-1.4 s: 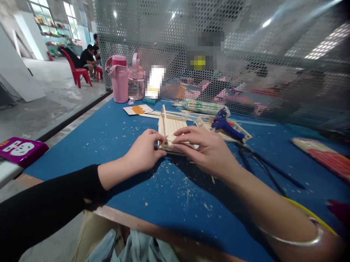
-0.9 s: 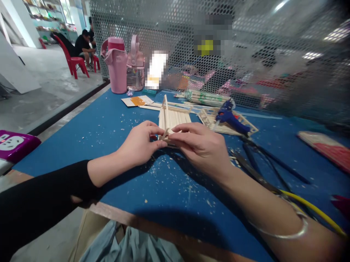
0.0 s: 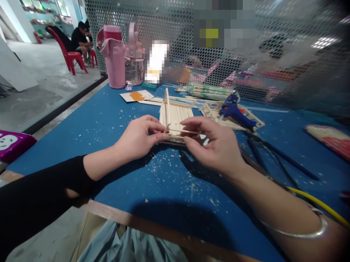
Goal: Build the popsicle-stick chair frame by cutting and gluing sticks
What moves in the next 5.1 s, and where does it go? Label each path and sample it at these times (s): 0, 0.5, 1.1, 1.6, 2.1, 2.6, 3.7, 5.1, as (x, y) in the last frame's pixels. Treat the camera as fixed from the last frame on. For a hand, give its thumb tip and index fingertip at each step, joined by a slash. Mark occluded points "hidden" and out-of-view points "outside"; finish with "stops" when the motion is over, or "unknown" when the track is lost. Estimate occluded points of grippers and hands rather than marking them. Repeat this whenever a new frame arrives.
popsicle-stick chair frame: (176, 121) (184, 125) (191, 125) (189, 124) (191, 128) (186, 123) (188, 125) (189, 125)
thin wooden stick: (184, 132) (191, 138) (195, 137) (193, 136) (192, 137) (189, 132) hidden (194, 121)
left hand: (165, 136)/(167, 136) (171, 140)/(172, 141) (173, 143)/(177, 140) (177, 139)/(178, 139) (175, 138)/(176, 139) (171, 135)/(172, 137) (173, 135)/(174, 136) (174, 135)/(174, 136)
right hand: (188, 136)/(182, 125) (182, 140)/(179, 137) (182, 138)/(183, 144) (183, 137)/(185, 145) (192, 138)/(189, 136) (185, 135)/(179, 135) (197, 112)/(188, 110) (188, 120)/(186, 120)

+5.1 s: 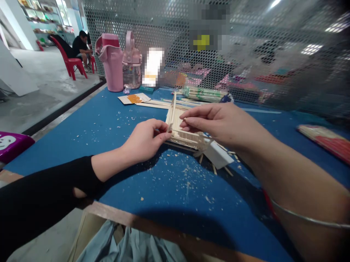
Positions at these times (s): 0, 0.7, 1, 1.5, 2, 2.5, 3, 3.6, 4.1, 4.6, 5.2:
thin wooden stick: (186, 122) (183, 134) (183, 134) (182, 133) (182, 133) (184, 134) stops
right hand: (180, 120)/(179, 121) (174, 129)/(173, 131) (177, 130)/(172, 133) (171, 138)/(171, 137) (177, 135)/(176, 121) (178, 137)/(174, 118) (175, 137)/(173, 119) (175, 137)/(174, 119) (176, 137)/(175, 123) (176, 137)/(172, 124) (178, 136)/(183, 133)

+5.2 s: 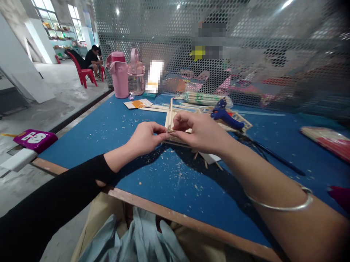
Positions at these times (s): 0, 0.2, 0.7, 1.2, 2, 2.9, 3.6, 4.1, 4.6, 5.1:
popsicle-stick chair frame: (178, 127) (178, 126) (178, 126) (179, 125) (179, 127) (182, 125) (185, 119) (186, 118) (182, 117) (186, 121)
thin wooden stick: (178, 132) (179, 131) (179, 131) (181, 131) (180, 132) (187, 119) (197, 106) (203, 104) (205, 101) (209, 101)
left hand: (168, 135)/(169, 136) (168, 135)/(169, 135) (169, 136)/(172, 128) (170, 136)/(172, 134) (168, 137)/(171, 122) (175, 125)/(178, 119) (187, 116)/(184, 110) (187, 117)/(187, 107) (187, 122)/(167, 93) (183, 105)/(184, 85)
right hand: (173, 133)/(177, 130) (175, 133)/(178, 129) (174, 133)/(177, 127) (173, 134)/(177, 126) (170, 134)/(179, 122) (176, 124)/(192, 105) (185, 110)/(204, 97) (187, 108)/(208, 97) (189, 106)/(209, 100) (187, 105)/(211, 96)

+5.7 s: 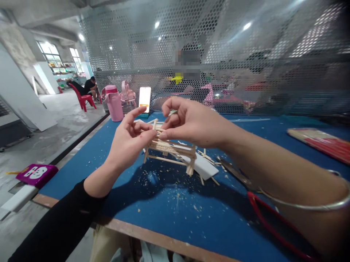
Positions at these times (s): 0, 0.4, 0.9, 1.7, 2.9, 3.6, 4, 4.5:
popsicle-stick chair frame: (170, 146) (173, 134) (173, 146) (172, 151) (169, 154) (164, 155) (166, 156) (167, 154)
left hand: (156, 130)/(148, 108) (159, 127)/(144, 108) (156, 136)/(161, 116) (160, 145)/(151, 132) (160, 153)/(145, 143) (160, 162)/(146, 151) (163, 163)/(154, 149) (161, 162)/(146, 147)
right hand: (158, 138)/(165, 118) (156, 135)/(160, 113) (161, 152)/(159, 131) (159, 151)/(163, 132) (174, 165)/(167, 159) (162, 161)/(157, 163) (165, 159)/(161, 163) (164, 160)/(157, 162)

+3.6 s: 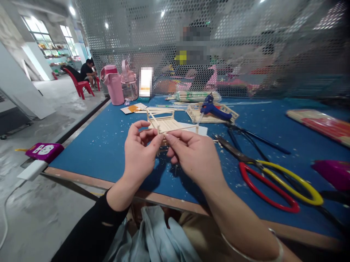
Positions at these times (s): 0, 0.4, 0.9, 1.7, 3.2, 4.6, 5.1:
popsicle-stick chair frame: (167, 128) (169, 129) (170, 127) (169, 129) (170, 131) (165, 119) (166, 121)
thin wooden stick: (179, 129) (181, 128) (181, 126) (181, 129) (180, 131) (170, 111) (170, 111)
left hand: (163, 135)/(149, 125) (165, 135)/(157, 123) (164, 134)/(149, 121) (165, 134)/(151, 123) (160, 135)/(151, 119) (159, 114)/(154, 100) (159, 116)/(153, 101)
right hand: (165, 134)/(160, 137) (168, 132)/(163, 136) (167, 133)/(159, 136) (165, 138)/(160, 138) (167, 139)/(161, 139) (164, 114)/(162, 124) (166, 116)/(160, 102)

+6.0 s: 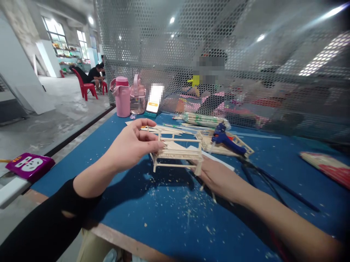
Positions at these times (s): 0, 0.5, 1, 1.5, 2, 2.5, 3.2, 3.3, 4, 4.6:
popsicle-stick chair frame: (177, 150) (183, 161) (186, 165) (186, 164) (186, 161) (190, 162) stops
left hand: (165, 144)/(156, 126) (175, 154)/(166, 134) (177, 151)/(171, 131) (175, 146)/(167, 136) (173, 144)/(176, 156) (183, 156)/(185, 151) (177, 150)/(180, 155) (176, 150)/(180, 155) (178, 150)/(184, 155) (182, 154)/(187, 152)
right hand: (194, 160)/(184, 154) (174, 158)/(169, 135) (177, 155)/(185, 139) (178, 154)/(187, 142) (177, 151)/(189, 140) (180, 151)/(193, 139) (175, 152)/(181, 142) (174, 153)/(179, 142) (176, 151)/(175, 150) (181, 148)/(179, 152)

